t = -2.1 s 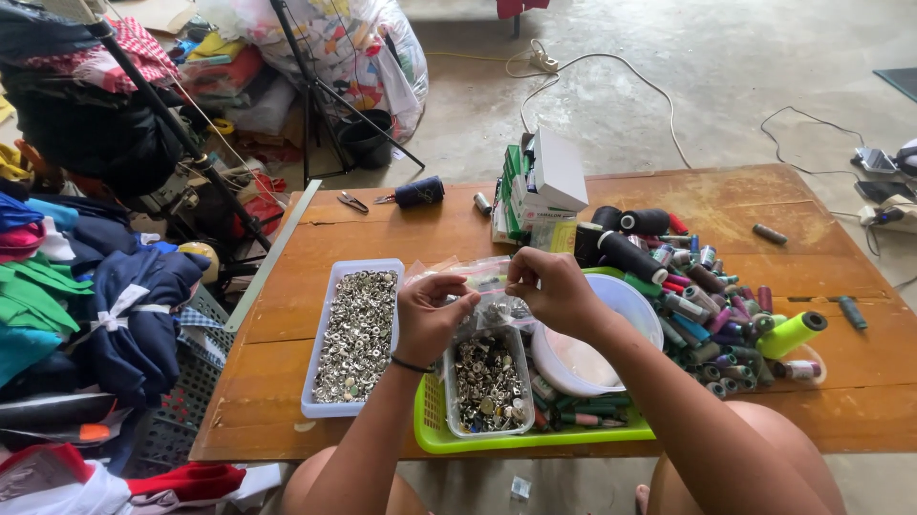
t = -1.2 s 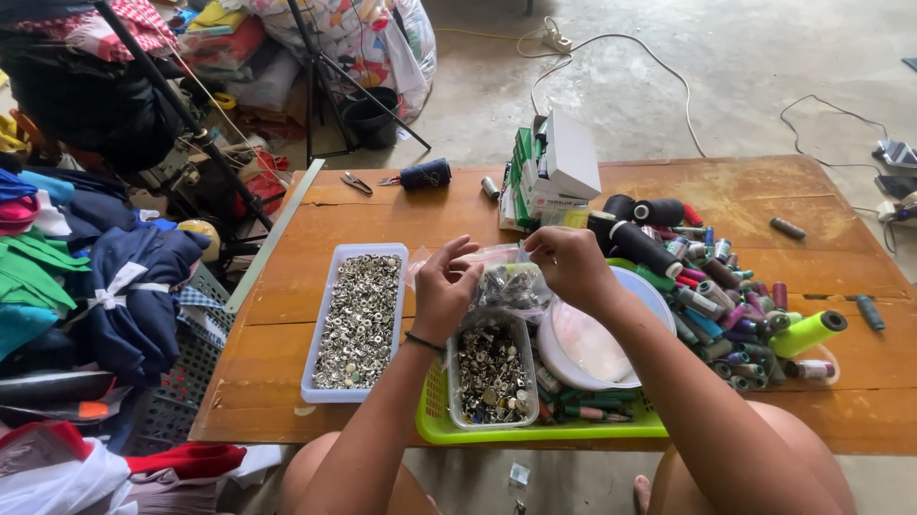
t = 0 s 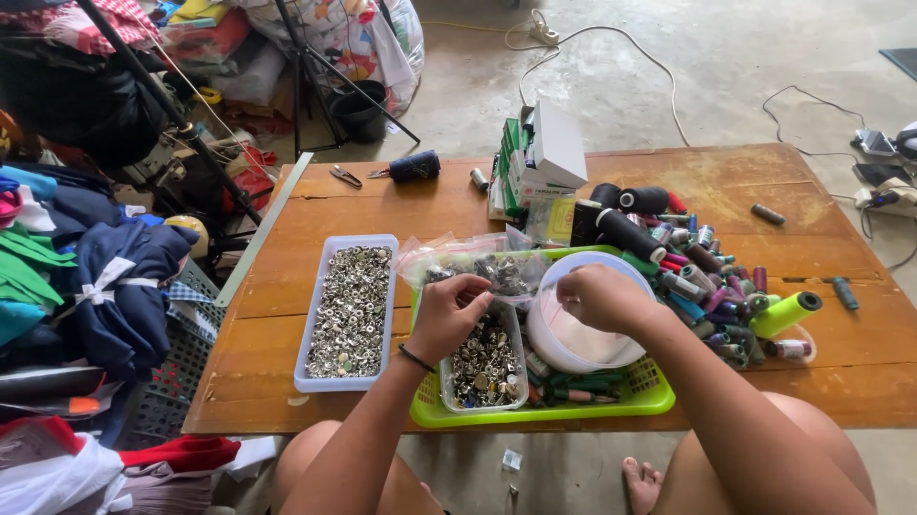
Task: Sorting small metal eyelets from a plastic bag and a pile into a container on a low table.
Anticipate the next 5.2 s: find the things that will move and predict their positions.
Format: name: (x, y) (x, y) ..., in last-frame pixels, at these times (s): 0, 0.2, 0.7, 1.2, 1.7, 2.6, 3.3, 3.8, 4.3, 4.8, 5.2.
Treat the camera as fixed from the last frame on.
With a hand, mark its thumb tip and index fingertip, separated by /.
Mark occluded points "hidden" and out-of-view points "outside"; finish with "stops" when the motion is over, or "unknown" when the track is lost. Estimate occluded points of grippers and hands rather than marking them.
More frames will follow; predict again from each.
small clear zip bag with red seal: hidden (578, 298) (512, 298) (496, 314) (491, 316) (485, 310) (448, 281) (448, 285) (444, 283) (435, 275) (433, 275)
handful of metal eyelets: hidden hidden hidden hidden hidden hidden hidden hidden (464, 359) (468, 338) (481, 332)
left hand: (491, 294)/(493, 285) (492, 293)/(494, 284) (525, 311)/(524, 283) (514, 308)/(500, 305) (511, 328)/(520, 305) (512, 326)/(505, 313) (484, 280)/(466, 265) (484, 277)/(467, 269) (483, 282)/(465, 269) (472, 275)/(455, 259) (470, 275)/(454, 262)
right hand: (564, 305)/(557, 301) (567, 297)/(563, 296) (536, 282)/(533, 273) (515, 301)/(497, 297) (524, 319)/(498, 324) (521, 322)/(502, 327) (469, 401)/(460, 365) (474, 391)/(460, 366) (473, 367)/(467, 369) (465, 337)/(466, 326) (477, 320)/(471, 308)

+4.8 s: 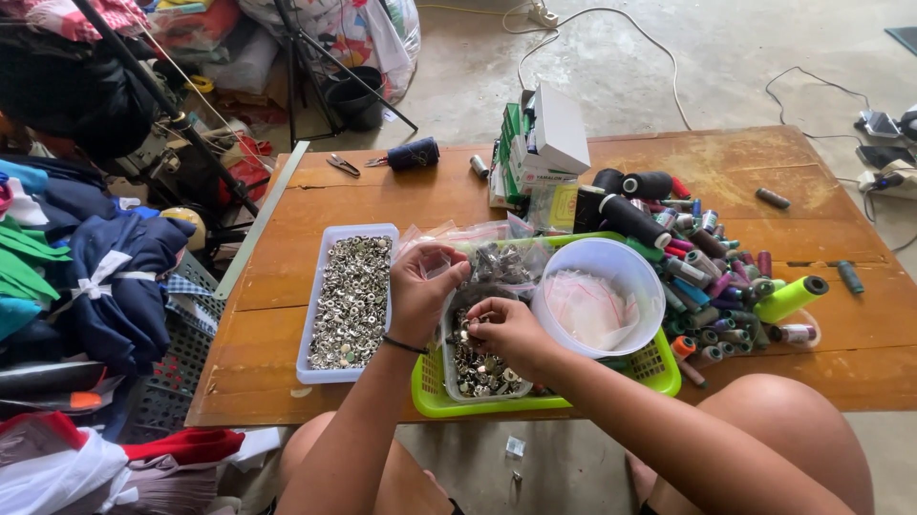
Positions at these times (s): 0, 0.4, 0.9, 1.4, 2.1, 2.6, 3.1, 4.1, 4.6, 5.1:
small clear zip bag with red seal: (436, 266) (434, 266) (459, 283) (480, 297) (480, 302) (479, 304) (475, 296) (439, 280) stops
handful of metal eyelets: (470, 329) (483, 323) (494, 282) (491, 288) (488, 296) hidden hidden hidden hidden hidden
left hand: (473, 265)/(456, 249) (472, 266)/(455, 252) (490, 292)/(475, 276) (514, 293)/(499, 294) (506, 294)/(501, 294) (509, 300)/(499, 299) (500, 293)/(492, 286) (466, 270)/(457, 263) stops
right hand: (467, 328)/(467, 317) (479, 310)/(472, 298) (505, 300)/(486, 265) (511, 289)/(475, 287) (494, 299)/(472, 288) (502, 311)/(493, 315) (511, 276)/(509, 278) (483, 337)/(471, 323) (465, 372)/(465, 329) (475, 352)/(469, 344)

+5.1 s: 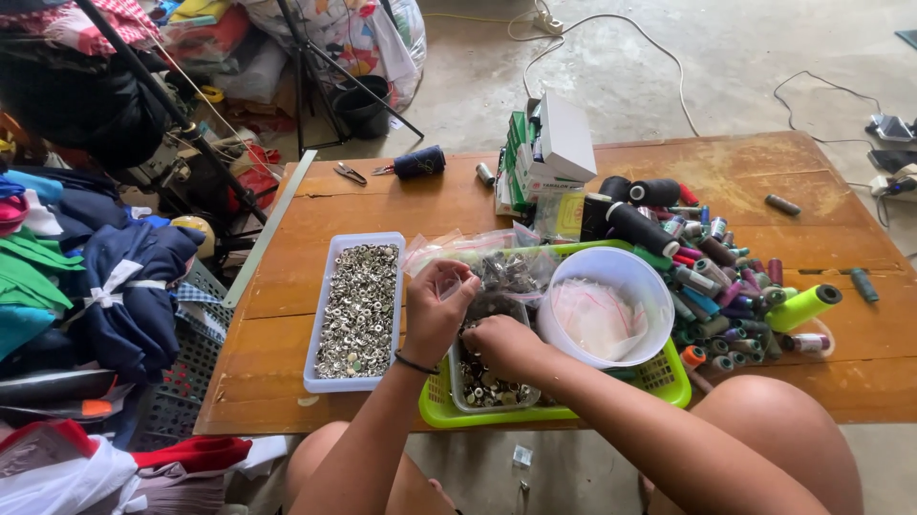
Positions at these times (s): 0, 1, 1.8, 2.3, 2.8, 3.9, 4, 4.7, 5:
small clear zip bag with red seal: (449, 285) (456, 289) (487, 309) (489, 309) (489, 310) (488, 306) (487, 306) (499, 302) (497, 304)
handful of metal eyelets: (471, 343) (500, 295) (496, 302) (498, 302) hidden hidden hidden hidden hidden
left hand: (479, 279)/(470, 270) (486, 289)/(473, 270) (524, 314)/(513, 290) (517, 316)/(514, 296) (512, 310)/(511, 298) (514, 309)/(507, 299) (513, 314)/(507, 299) (508, 288)/(516, 294) (508, 291)/(508, 286)
right hand: (483, 360)/(476, 352) (510, 297)/(503, 286) (501, 297)/(493, 290) (498, 301)/(494, 296) (498, 304)/(492, 299) (496, 299)/(492, 303) (504, 300)/(496, 307) (511, 284)/(510, 275) (507, 290)/(509, 276)

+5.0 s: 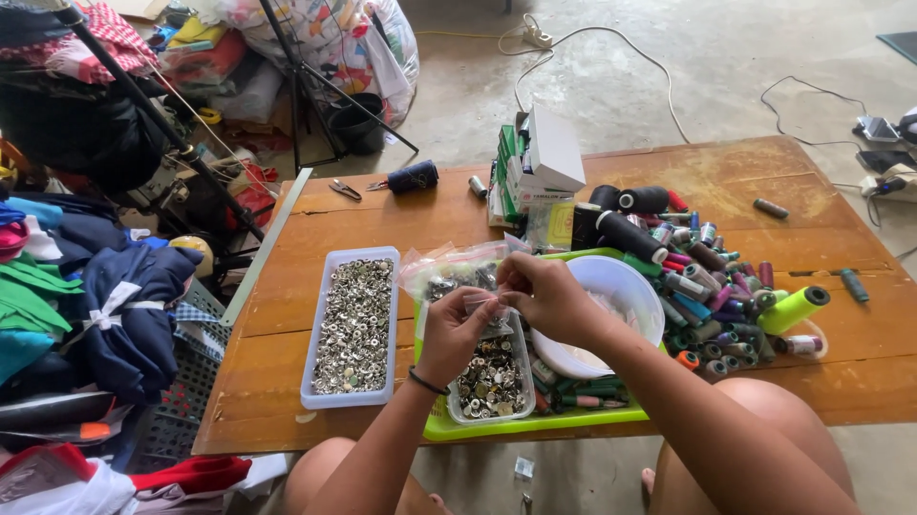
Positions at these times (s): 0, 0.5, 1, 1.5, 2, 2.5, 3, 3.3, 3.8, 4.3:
small clear zip bag with red seal: (490, 315) (489, 316) (487, 313) (486, 300) (485, 291) (490, 282) stops
left hand: (499, 302)/(499, 297) (498, 305)/(498, 299) (494, 299)/(493, 300) (484, 296)/(481, 296) (472, 291)/(469, 291) (480, 288)/(471, 287) (447, 264)/(446, 264) (455, 262)/(453, 251) (454, 273)/(447, 239) (449, 274)/(444, 242)
right hand: (499, 301)/(500, 287) (498, 303)/(498, 291) (494, 301)/(498, 289) (500, 291)/(500, 280) (502, 281)/(502, 276) (495, 270)/(489, 265) (540, 269)/(537, 262) (552, 275)/(549, 270) (580, 304)/(575, 298) (546, 321)/(547, 309)

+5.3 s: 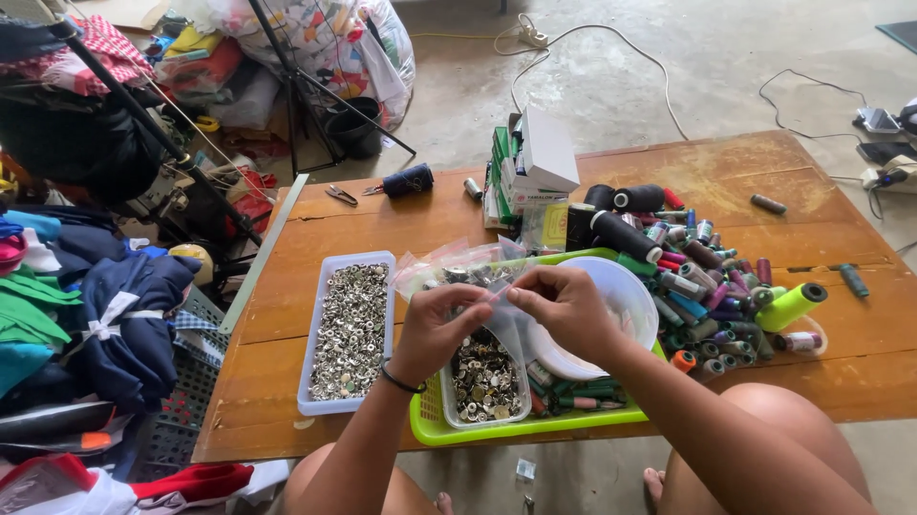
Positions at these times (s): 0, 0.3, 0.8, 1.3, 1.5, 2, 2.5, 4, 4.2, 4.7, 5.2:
small clear zip bag with red seal: (504, 318) (491, 328) (483, 318) (475, 301) (474, 310) (482, 321) (431, 296) (423, 292) (429, 295) (482, 327) (478, 326)
handful of metal eyelets: hidden hidden hidden hidden hidden hidden hidden (475, 353) (484, 339) (490, 317) (488, 312)
left hand: (496, 311)/(493, 297) (486, 293)/(468, 310) (479, 281)/(468, 293) (503, 311)/(489, 293) (502, 318)/(490, 297) (501, 326)/(493, 325) (470, 290)/(455, 295) (457, 289)/(444, 280) (460, 292)/(447, 282) (504, 334)/(496, 312) (495, 336)/(490, 326)
right hand: (507, 291)/(506, 292) (494, 304)/(492, 298) (488, 313)/(486, 312) (502, 302)/(494, 275) (497, 321)/(477, 310) (514, 339)/(499, 348) (491, 342)/(474, 338) (472, 367)/(464, 357) (479, 357)/(468, 345) (487, 326)/(476, 316) (484, 325)/(473, 325)

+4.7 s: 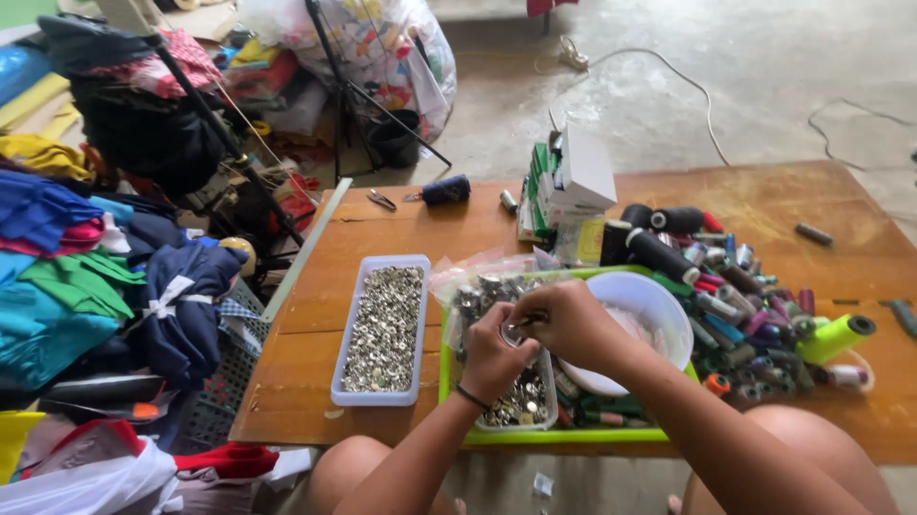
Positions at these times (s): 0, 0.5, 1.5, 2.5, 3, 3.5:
small clear zip bag with red seal: (512, 333) (508, 333) (495, 358) (491, 355) (500, 340) (505, 334)
handful of metal eyelets: (521, 323) (519, 319) (499, 358) (494, 354) hidden hidden
left hand: (533, 342)/(527, 320) (524, 343)/(520, 333) (491, 319)/(502, 313) (495, 344)/(507, 320) (529, 355)/(526, 333) (534, 346)/(511, 342)
right hand: (518, 332)/(509, 322) (514, 331)/(504, 330) (516, 361)/(497, 353) (522, 359)/(515, 357) (514, 346)/(520, 350) (509, 319)/(500, 315)

